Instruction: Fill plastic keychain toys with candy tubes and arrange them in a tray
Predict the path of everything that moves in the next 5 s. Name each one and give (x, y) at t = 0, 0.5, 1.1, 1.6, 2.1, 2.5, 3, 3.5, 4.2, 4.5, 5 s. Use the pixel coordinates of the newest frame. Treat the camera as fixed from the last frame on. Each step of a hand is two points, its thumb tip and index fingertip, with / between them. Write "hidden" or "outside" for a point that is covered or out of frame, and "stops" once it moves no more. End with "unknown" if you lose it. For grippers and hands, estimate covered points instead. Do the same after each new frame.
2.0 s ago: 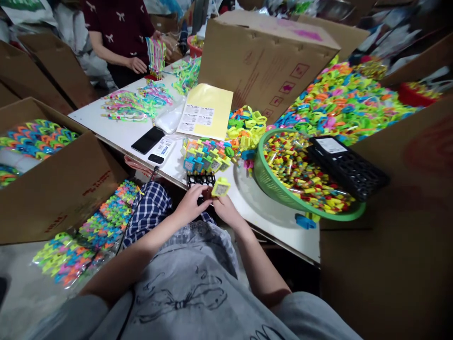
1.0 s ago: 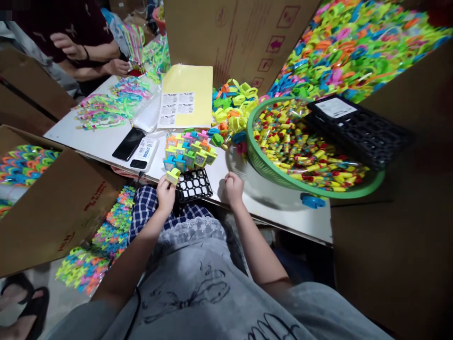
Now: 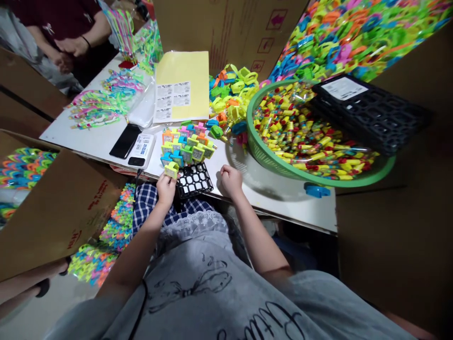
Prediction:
black plastic grid tray: (193, 177) (193, 177) (193, 177) (188, 183) (187, 188) (187, 188) (186, 187) (185, 188) (192, 180) (191, 183) (193, 186)
yellow keychain toy with candy tube: (171, 170) (171, 170) (170, 168) (174, 169) (177, 170) (180, 172) (180, 174) (176, 174) (173, 176) (171, 177) (173, 184)
yellow keychain toy with candy tube: hidden hidden (227, 138) (202, 162) (194, 163) (195, 167) (193, 169) (188, 169) (185, 174) stops
green keychain toy with candy tube: hidden hidden hidden hidden hidden hidden hidden hidden (233, 126) (234, 127) (227, 135)
left hand: (177, 174)/(177, 177) (177, 173)/(177, 176) (178, 177)/(177, 179) (178, 178)/(177, 175) (179, 179)/(179, 175) (181, 179)/(181, 175) (179, 180)/(181, 177) (178, 179)/(180, 179) (177, 179)/(179, 180) (175, 182)/(178, 182) (177, 188)/(179, 187)
right hand: (224, 173)/(221, 177) (224, 162)/(219, 163) (223, 155)/(221, 157) (193, 178)/(196, 177) (183, 177)/(183, 174) (187, 177)/(183, 173) (187, 177)/(182, 174) (184, 177)/(180, 176) (208, 167)/(202, 165) (224, 144)/(223, 140) (219, 152)/(221, 152)

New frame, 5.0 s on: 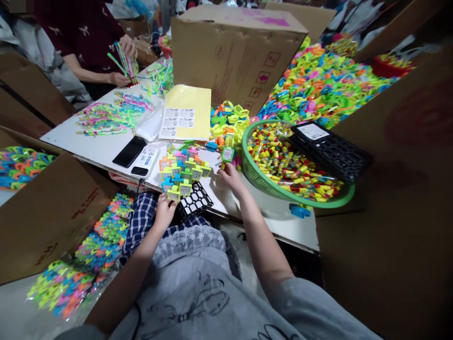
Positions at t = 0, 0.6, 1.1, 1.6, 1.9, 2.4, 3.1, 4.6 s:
black plastic grid tray: (193, 197) (186, 205) (187, 205) (190, 207) (191, 207) (189, 204) (196, 191) (189, 198)
green keychain toy with candy tube: (227, 155) (203, 183) (199, 186) (196, 183) (196, 183) (196, 184) (193, 179) (193, 179)
blue keychain toy with candy tube: hidden (230, 154) (230, 154) (230, 154) (230, 154) (230, 154) (232, 153) (204, 179)
left hand: (176, 199)/(178, 199) (178, 199)/(179, 197) (161, 202)/(162, 198) (197, 187)/(200, 178) (196, 187)/(198, 179) (197, 185)/(198, 179) (197, 176)/(197, 171) (176, 195)/(178, 201)
right hand: (219, 169)/(220, 169) (193, 193)/(190, 190) (193, 194)/(188, 190) (191, 192)/(184, 187) (190, 193)/(186, 190) (191, 194)/(189, 193) (219, 162)/(217, 158) (194, 184)/(190, 180)

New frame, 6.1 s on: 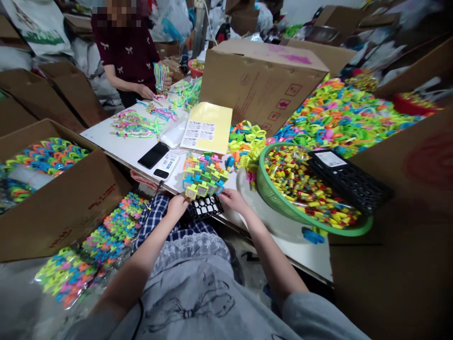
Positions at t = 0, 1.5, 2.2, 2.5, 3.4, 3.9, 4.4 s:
pink keychain toy with candy tube: (251, 177) (247, 175) (245, 192) (243, 194) (225, 192) stops
left hand: (190, 198)/(191, 200) (189, 213)/(189, 200) (190, 200)/(191, 195) (188, 200)/(191, 197) (190, 199)/(190, 195) (190, 196)/(185, 191) (198, 203)/(197, 201)
right hand: (219, 193)/(216, 193) (238, 181)/(241, 178) (235, 203)/(236, 201) (224, 197)/(229, 202) (215, 196)/(210, 194) (213, 195)/(209, 191) (213, 195)/(209, 190)

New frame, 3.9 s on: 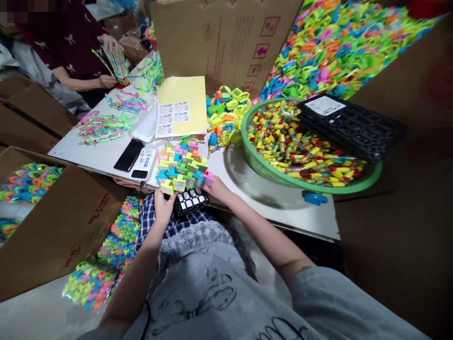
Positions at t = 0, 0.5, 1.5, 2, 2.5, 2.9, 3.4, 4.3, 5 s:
black plastic grid tray: (190, 198) (190, 198) (201, 199) (204, 199) (199, 195) (193, 190) (193, 183) (188, 185) (193, 183)
pink keychain toy with candy tube: (208, 178) (206, 178) (208, 177) (209, 177) (206, 173) (202, 160) stops
blue keychain toy with candy tube: (213, 140) (213, 140) (213, 140) (213, 140) (213, 140) (212, 139) (223, 145) (195, 184) (190, 185)
left hand: (175, 191)/(169, 187) (172, 202)/(169, 201) (211, 176)/(213, 160) (211, 177)/(213, 164) (196, 177)/(191, 158) (183, 200)/(182, 210) (190, 193)/(194, 203) (190, 198)/(192, 206) (188, 191)/(189, 190)
right hand: (198, 184)/(194, 180) (198, 184)/(193, 179) (198, 183)/(193, 180) (199, 182)/(193, 181) (198, 182)/(192, 178) (206, 153)/(205, 154) (220, 165)/(221, 166) (188, 193)/(187, 194) (189, 191)/(185, 192)

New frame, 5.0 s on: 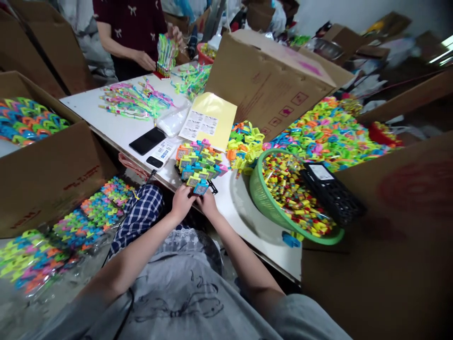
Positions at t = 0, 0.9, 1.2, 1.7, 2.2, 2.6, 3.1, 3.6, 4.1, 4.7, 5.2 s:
black plastic grid tray: (202, 187) (203, 186) (201, 187) (194, 189) (193, 191) (193, 191) (189, 194) (191, 193) (191, 194) (192, 194) (202, 186)
yellow keychain toy with candy tube: (241, 164) (242, 167) (237, 183) (212, 182) (206, 182) (205, 183) (201, 183) (201, 183) (201, 186) (202, 185) (203, 182)
left hand: (194, 193)/(196, 192) (191, 191)/(192, 191) (187, 188)/(189, 188) (188, 189)/(189, 189) (188, 189)/(189, 191) (188, 188)/(190, 190) (187, 188)/(189, 189) (185, 188)/(185, 192) (186, 188)/(185, 192) (187, 188)/(186, 189) (195, 189)/(190, 185)
right hand: (195, 194)/(191, 193) (233, 174)/(231, 174) (224, 189)/(219, 187) (195, 189)/(194, 188) (195, 189)/(191, 183) (193, 188)/(190, 183) (192, 187)/(187, 186) (190, 190)/(188, 188) (189, 189)/(188, 187) (191, 188)/(189, 185) (233, 170)/(229, 167)

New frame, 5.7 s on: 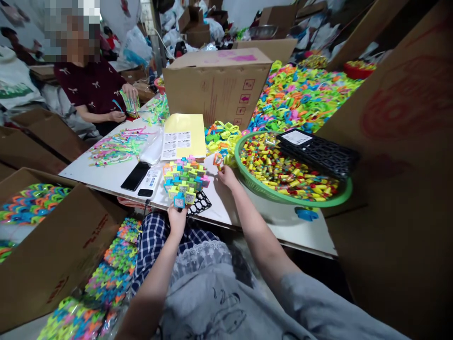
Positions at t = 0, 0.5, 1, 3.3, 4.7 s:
orange keychain toy with candy tube: (209, 174) (203, 195) (200, 192) (196, 191) (196, 191)
yellow keychain toy with candy tube: hidden (230, 161) (230, 161) (225, 182) (202, 194)
left hand: (187, 204)/(186, 204) (186, 204)/(184, 204) (191, 198)/(194, 188) (195, 195)/(198, 187) (200, 192)/(200, 186)

